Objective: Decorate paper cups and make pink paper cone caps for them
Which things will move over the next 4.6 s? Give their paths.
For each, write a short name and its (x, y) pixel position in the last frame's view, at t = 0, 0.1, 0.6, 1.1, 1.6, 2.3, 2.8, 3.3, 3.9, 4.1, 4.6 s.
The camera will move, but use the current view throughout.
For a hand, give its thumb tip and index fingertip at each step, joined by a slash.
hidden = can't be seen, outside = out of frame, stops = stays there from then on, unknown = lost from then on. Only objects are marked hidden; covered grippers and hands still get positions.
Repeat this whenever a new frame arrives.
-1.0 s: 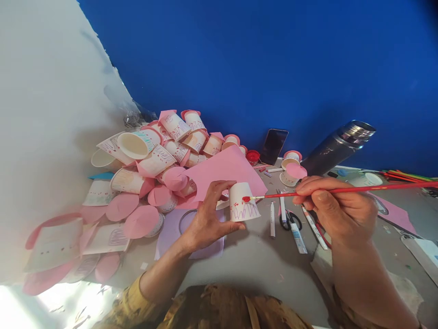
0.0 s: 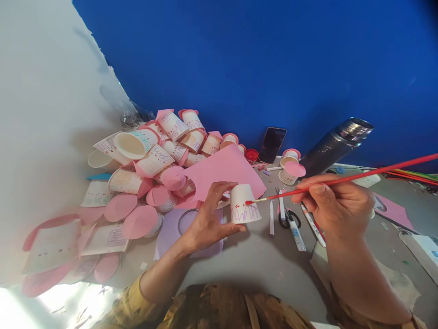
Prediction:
long red paintbrush: (342, 180) (342, 179) (342, 174) (344, 175) (347, 174) (349, 172) (348, 172) (350, 173) (352, 172) (353, 173) (354, 175)
left hand: (250, 232)/(240, 185) (250, 232)/(240, 185) (251, 233)/(241, 187) (251, 234)/(241, 187) (250, 233)/(242, 187) (248, 230)/(241, 188) (250, 232)/(243, 189) (242, 220)/(236, 184) (248, 224)/(239, 186) stops
right hand: (310, 182)/(299, 186) (309, 181)/(299, 186) (308, 179)/(298, 183) (308, 178)/(298, 183) (314, 177)/(303, 182) (313, 175)/(302, 182) (307, 179)/(297, 186) (317, 174)/(311, 181) (311, 175)/(304, 183) (312, 175)/(306, 182) (315, 175)/(308, 182)

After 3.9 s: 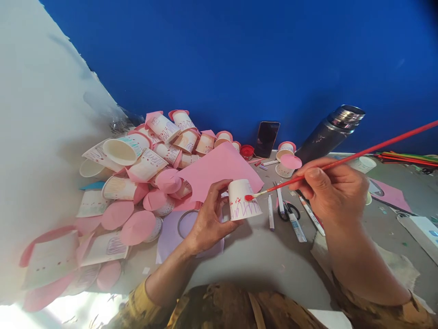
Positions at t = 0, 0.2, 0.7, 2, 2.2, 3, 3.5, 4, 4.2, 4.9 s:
long red paintbrush: (342, 161) (343, 162) (345, 164) (349, 159) (348, 159) (351, 158) (351, 157) (353, 160) (356, 158) (350, 158)
left hand: (245, 221)/(234, 184) (245, 221)/(234, 184) (247, 223)/(235, 186) (247, 225)/(236, 186) (247, 227)/(236, 187) (247, 231)/(236, 187) stops
right hand: (302, 167)/(297, 176) (304, 167)/(299, 175) (307, 167)/(300, 174) (307, 166)/(299, 174) (306, 167)/(297, 176) (310, 164)/(301, 173) (310, 163)/(303, 173) (318, 163)/(308, 172) (321, 161)/(310, 171) (311, 163)/(303, 174)

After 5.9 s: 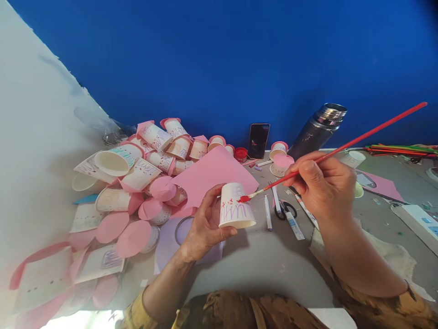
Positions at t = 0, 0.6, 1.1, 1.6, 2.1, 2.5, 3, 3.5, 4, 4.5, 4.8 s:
white paper cup with purple and red decoration: (235, 205) (238, 205) (231, 203) (233, 203) (237, 206) (241, 213) (242, 216) (240, 219) stops
long red paintbrush: (334, 153) (340, 155) (267, 213) (268, 204) (334, 170) (419, 207) (367, 240) (337, 234) (337, 225) (339, 220) (334, 222)
left hand: (240, 235)/(227, 188) (242, 234)/(229, 189) (240, 234)/(222, 185) (233, 233)/(221, 187) (239, 235)/(223, 193) (237, 250)/(222, 198) (244, 243)/(228, 199) (248, 246)/(230, 201) (249, 245)/(232, 202) stops
right hand: (300, 160)/(292, 171) (310, 158)/(299, 168) (244, 234)/(240, 179) (251, 215)/(245, 177) (327, 164)/(316, 165) (419, 189)/(387, 200) (335, 225)/(318, 230) (308, 225)/(298, 232) (310, 218)/(297, 223) (320, 207)/(305, 214) (306, 212)/(294, 217)

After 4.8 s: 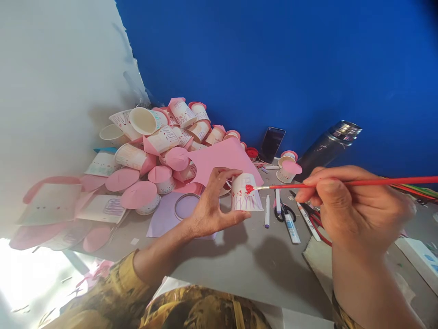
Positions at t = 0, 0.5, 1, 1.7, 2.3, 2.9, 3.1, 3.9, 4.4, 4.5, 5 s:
white paper cup with purple and red decoration: (246, 193) (246, 193) (246, 193) (250, 188) (243, 180) (222, 176) (225, 176) (239, 176) (241, 179) (242, 180) (244, 181)
long red paintbrush: (345, 184) (336, 185) (343, 180) (373, 112) (268, 122) (260, 126) (261, 125) (406, 155) (393, 158) (390, 158) (385, 156)
left hand: (252, 217)/(244, 175) (250, 214)/(243, 176) (251, 214)/(242, 176) (246, 205)/(242, 173) (234, 186)/(235, 169) (207, 163)/(235, 170) (207, 166)/(236, 170) (237, 201)/(235, 161) (239, 203)/(237, 162) stops
right hand: (319, 175)/(306, 183) (305, 180)/(292, 189) (315, 175)/(300, 183) (314, 124)/(305, 131) (258, 130)/(262, 127) (252, 134)/(257, 132) (253, 132)/(256, 136) (366, 149)/(339, 162) (342, 153)/(325, 164) (341, 152)/(325, 164) (330, 153)/(316, 166)

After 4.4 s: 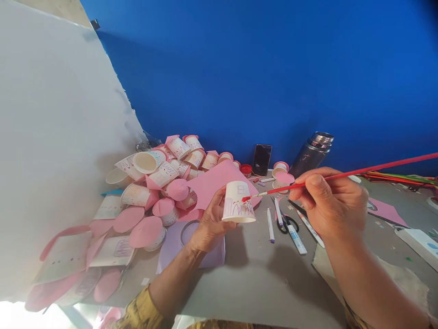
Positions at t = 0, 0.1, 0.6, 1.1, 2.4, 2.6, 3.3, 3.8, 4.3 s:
right hand: (308, 175)/(299, 184) (308, 174)/(299, 183) (300, 174)/(294, 185) (301, 173)/(294, 183) (299, 174)/(292, 184) (298, 174)/(292, 183) (300, 174)/(293, 183) (300, 174)/(293, 183) (305, 171)/(297, 182)

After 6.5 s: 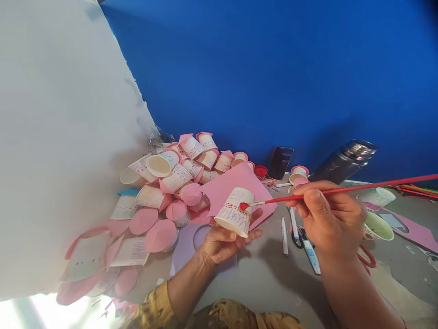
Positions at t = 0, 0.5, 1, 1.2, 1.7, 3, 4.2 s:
white paper cup with purple and red decoration: (236, 211) (236, 211) (237, 212) (239, 214) (241, 216) (232, 206) (274, 243)
long red paintbrush: (339, 191) (342, 192) (344, 194) (345, 195) (344, 195) (294, 140) (289, 163)
left hand: (239, 238)/(249, 204) (238, 238)/(247, 204) (238, 239)/(247, 204) (241, 240)/(250, 205) (242, 243)/(249, 203) (228, 225)/(235, 194) (252, 252)/(268, 249)

